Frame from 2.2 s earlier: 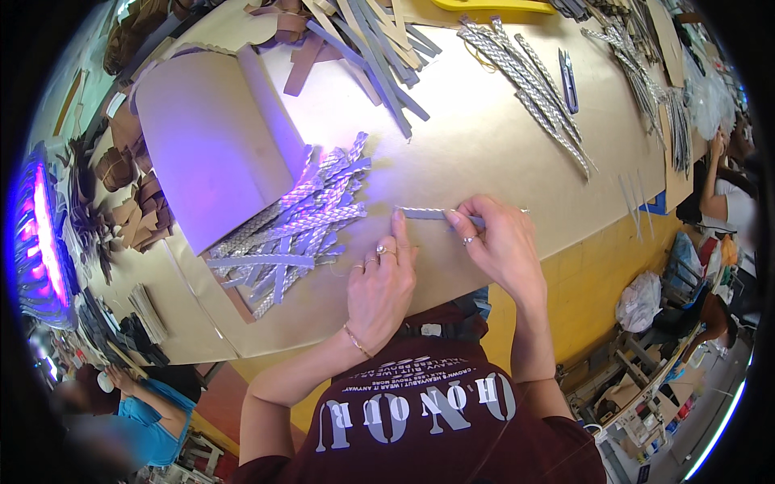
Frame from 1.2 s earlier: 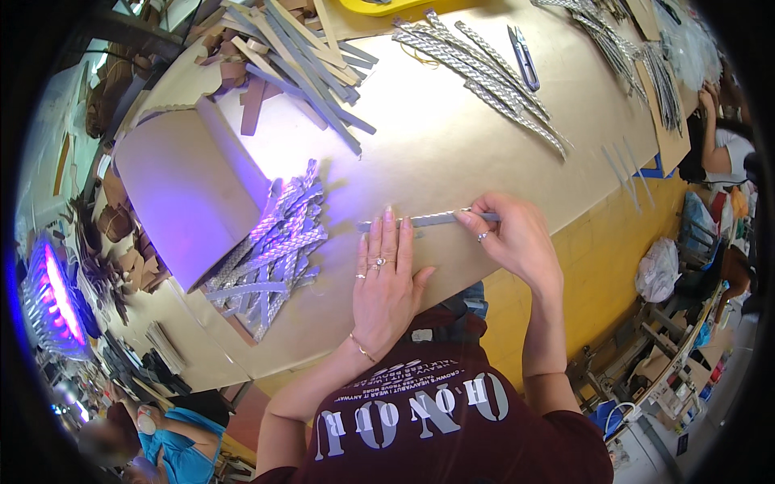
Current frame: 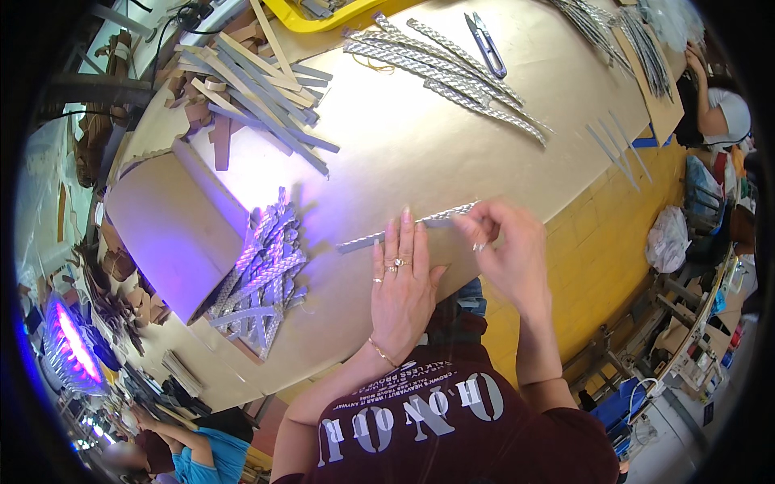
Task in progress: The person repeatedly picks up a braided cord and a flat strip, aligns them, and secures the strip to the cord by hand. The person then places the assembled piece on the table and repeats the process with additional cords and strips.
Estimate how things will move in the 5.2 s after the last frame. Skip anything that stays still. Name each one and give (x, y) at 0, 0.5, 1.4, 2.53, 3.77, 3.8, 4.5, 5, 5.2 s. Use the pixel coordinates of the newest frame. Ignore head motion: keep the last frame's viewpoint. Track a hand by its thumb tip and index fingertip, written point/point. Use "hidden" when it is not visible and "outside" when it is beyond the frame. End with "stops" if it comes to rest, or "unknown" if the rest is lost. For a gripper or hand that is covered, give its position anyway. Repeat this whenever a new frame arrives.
silver braided cord: (412, 223) (411, 222) (412, 222) (363, 270) hidden hidden hidden hidden hidden
flat gray strip: (412, 227) (411, 227) (412, 227) (367, 270) hidden hidden hidden hidden hidden
silver braided cord: hidden hidden hidden (424, 66) (441, 219) (440, 219) (438, 221) (429, 225) (429, 225)
flat gray strip: (604, 148) (604, 148) (604, 148) (604, 148) (597, 149) (596, 148) (593, 150) (433, 281) (434, 280)
right hand: (458, 218)/(476, 221) (461, 204)/(475, 213) (471, 201)/(481, 210) (472, 108)/(479, 101) (602, 145)/(607, 145) (600, 145)/(606, 144) (588, 152)/(593, 161) (451, 275)/(467, 227) (424, 286)/(431, 262)

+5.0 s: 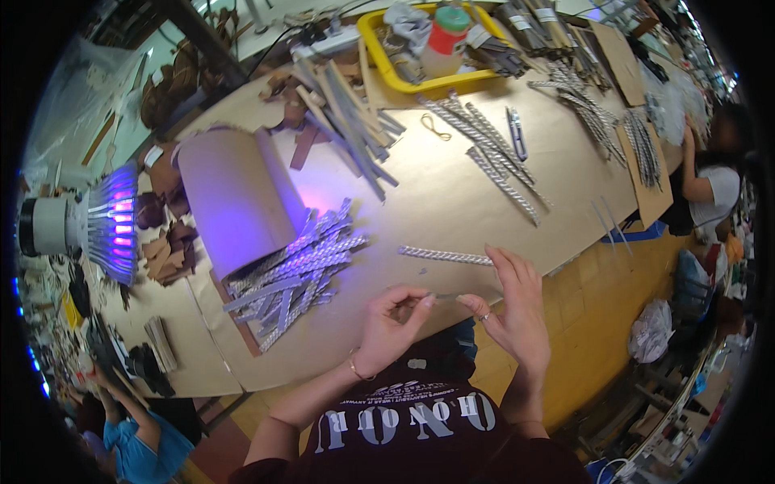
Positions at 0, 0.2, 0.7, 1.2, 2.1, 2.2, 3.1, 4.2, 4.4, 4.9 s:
silver braided cord: (453, 257) (453, 257) (451, 256) (453, 256) (457, 256) (455, 255) (450, 256) (452, 258) (451, 257) (428, 262)
flat gray strip: (451, 296) (453, 296) (453, 264) (452, 265) (457, 265) (455, 265) (450, 263) (450, 262) (449, 261) (427, 266)
left hand: (428, 302)/(430, 297) (428, 298)/(429, 291) (405, 283)/(398, 256) (404, 285)/(399, 255) (402, 282)/(402, 247) (399, 281)/(394, 249) (387, 292)/(400, 253) (423, 300)/(424, 255) (428, 301)/(434, 260) (425, 309)/(411, 264)
right hand: (463, 298)/(482, 262) (439, 306)/(446, 289) (421, 252)/(428, 257) (419, 253)/(427, 260) (421, 251)/(426, 262) (419, 251)/(426, 262) (439, 260)/(452, 268) (459, 261)/(468, 268) (459, 260)/(467, 266) (432, 266)/(437, 267)

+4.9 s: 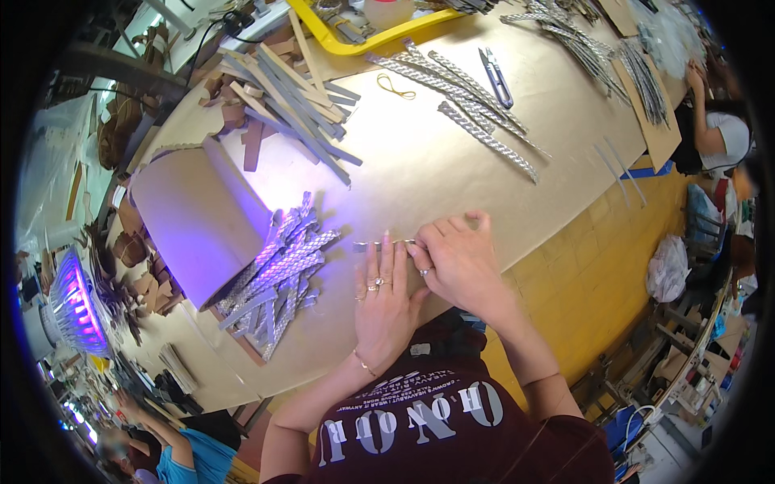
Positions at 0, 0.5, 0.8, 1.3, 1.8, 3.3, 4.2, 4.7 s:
silver braided cord: (414, 242) (428, 242) (426, 242) (425, 236) (423, 229) (423, 243) (421, 232) (354, 256)
flat gray strip: (414, 247) (429, 247) (426, 247) (423, 241) (424, 233) (423, 248) (421, 235) (356, 259)
left hand: (423, 289)/(398, 244) (430, 292)/(397, 246) (431, 294)/(407, 246) (440, 280)/(428, 236) (446, 275)/(425, 230) (456, 289)/(447, 243) (436, 253)/(424, 219) (351, 283)/(343, 272)
right hand: (420, 245)/(427, 244) (443, 246)/(457, 248) (443, 244)/(456, 248) (462, 239)/(477, 242) (467, 229)/(477, 234) (478, 237)/(487, 242) (494, 241)/(490, 225) (491, 228)/(493, 217)

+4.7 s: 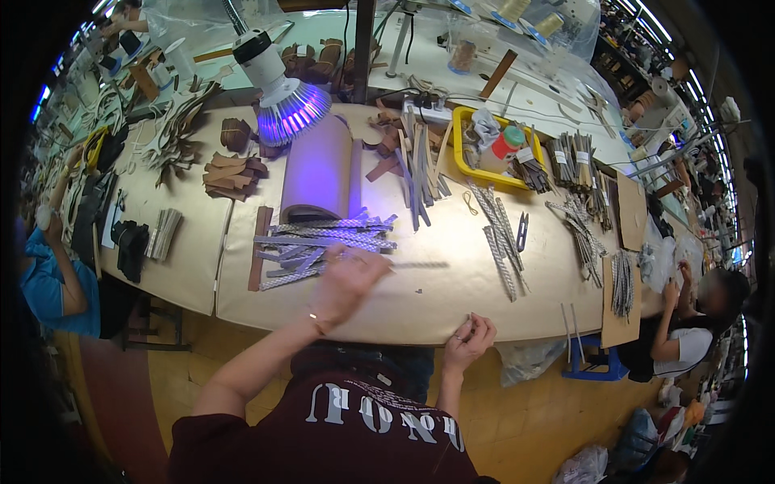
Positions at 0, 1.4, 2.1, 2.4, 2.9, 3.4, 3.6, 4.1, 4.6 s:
silver braided cord: hidden (500, 240) (500, 219) (449, 282) (440, 294) (439, 299) (435, 296) (435, 289) (448, 284)
flat gray strip: (576, 332) (576, 332) (576, 332) (576, 332) (576, 332) (576, 332) (576, 332) (578, 327) (447, 328)
left hand: (381, 278)/(383, 269) (165, 159)/(205, 376) (435, 316)/(435, 306) (430, 322)/(446, 291) (429, 326)/(445, 295) (423, 325)/(440, 297) (419, 324)/(437, 295) (410, 314)/(428, 289) (418, 307)/(424, 291)
right hand: (467, 322)/(472, 316) (494, 241)/(497, 237) (512, 230)/(508, 233) (470, 291)/(465, 301) (460, 319)/(461, 334) (467, 318)/(477, 323) (522, 318)/(520, 328) (578, 321)/(578, 325) (457, 338)/(463, 328)

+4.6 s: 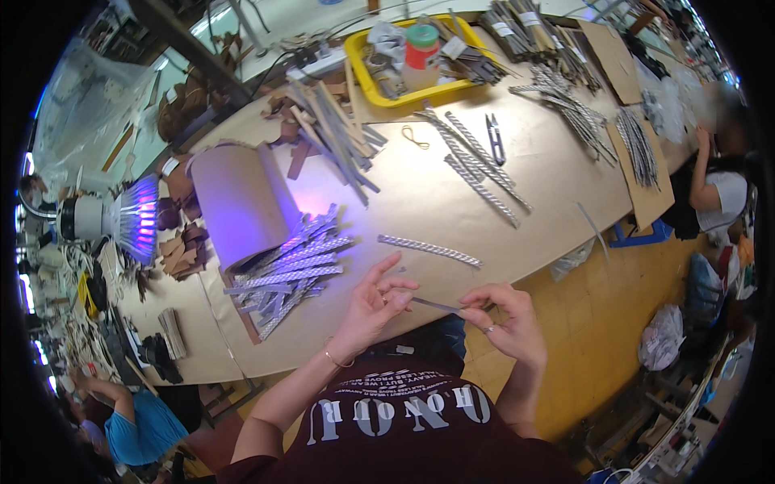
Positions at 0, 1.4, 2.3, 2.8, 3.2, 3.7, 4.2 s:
flat gray strip: (443, 307) (429, 253) (430, 254) (431, 254) (428, 247) stops
left hand: (406, 292)/(408, 266) (402, 278)/(388, 246) (397, 277)/(390, 242) (392, 273)/(390, 237) (405, 268)/(397, 229) (381, 279)/(385, 237) (370, 281)/(381, 241)
right hand: (462, 310)/(464, 297) (402, 239)/(413, 244) (399, 239)/(410, 247) (412, 235)/(430, 241) (428, 232)/(441, 240) (422, 242)/(432, 245) (415, 243)/(423, 248)

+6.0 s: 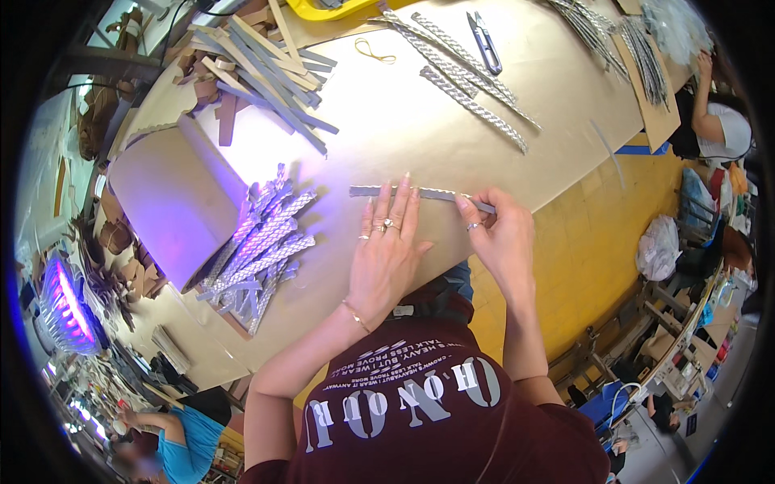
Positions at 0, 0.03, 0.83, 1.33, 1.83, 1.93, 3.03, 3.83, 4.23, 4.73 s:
silver braided cord: (426, 190) (426, 190) (423, 185) (421, 186) (419, 187) (419, 186) (416, 184) (246, 244) hidden hidden
flat gray strip: (608, 149) (608, 149) (608, 149) (608, 149) (608, 149) (608, 149) (608, 149) (603, 137) (598, 137) (496, 198)
left hand: (427, 245)/(414, 189) (429, 247)/(415, 190) (445, 243)/(440, 188) (448, 250)/(438, 187) (452, 252)/(439, 188) (452, 253)/(445, 190) (415, 236)/(398, 179) (226, 282)/(204, 274) (449, 244)/(455, 216) (467, 183)/(472, 172)
right hand: (458, 199)/(469, 208) (462, 201)/(472, 211) (459, 198)/(469, 202) (479, 199)/(486, 210) (476, 203)/(483, 212) (476, 203)/(483, 211) (491, 227)/(478, 197) (599, 133)/(607, 129) (603, 138)/(607, 145) (508, 200)/(513, 191)

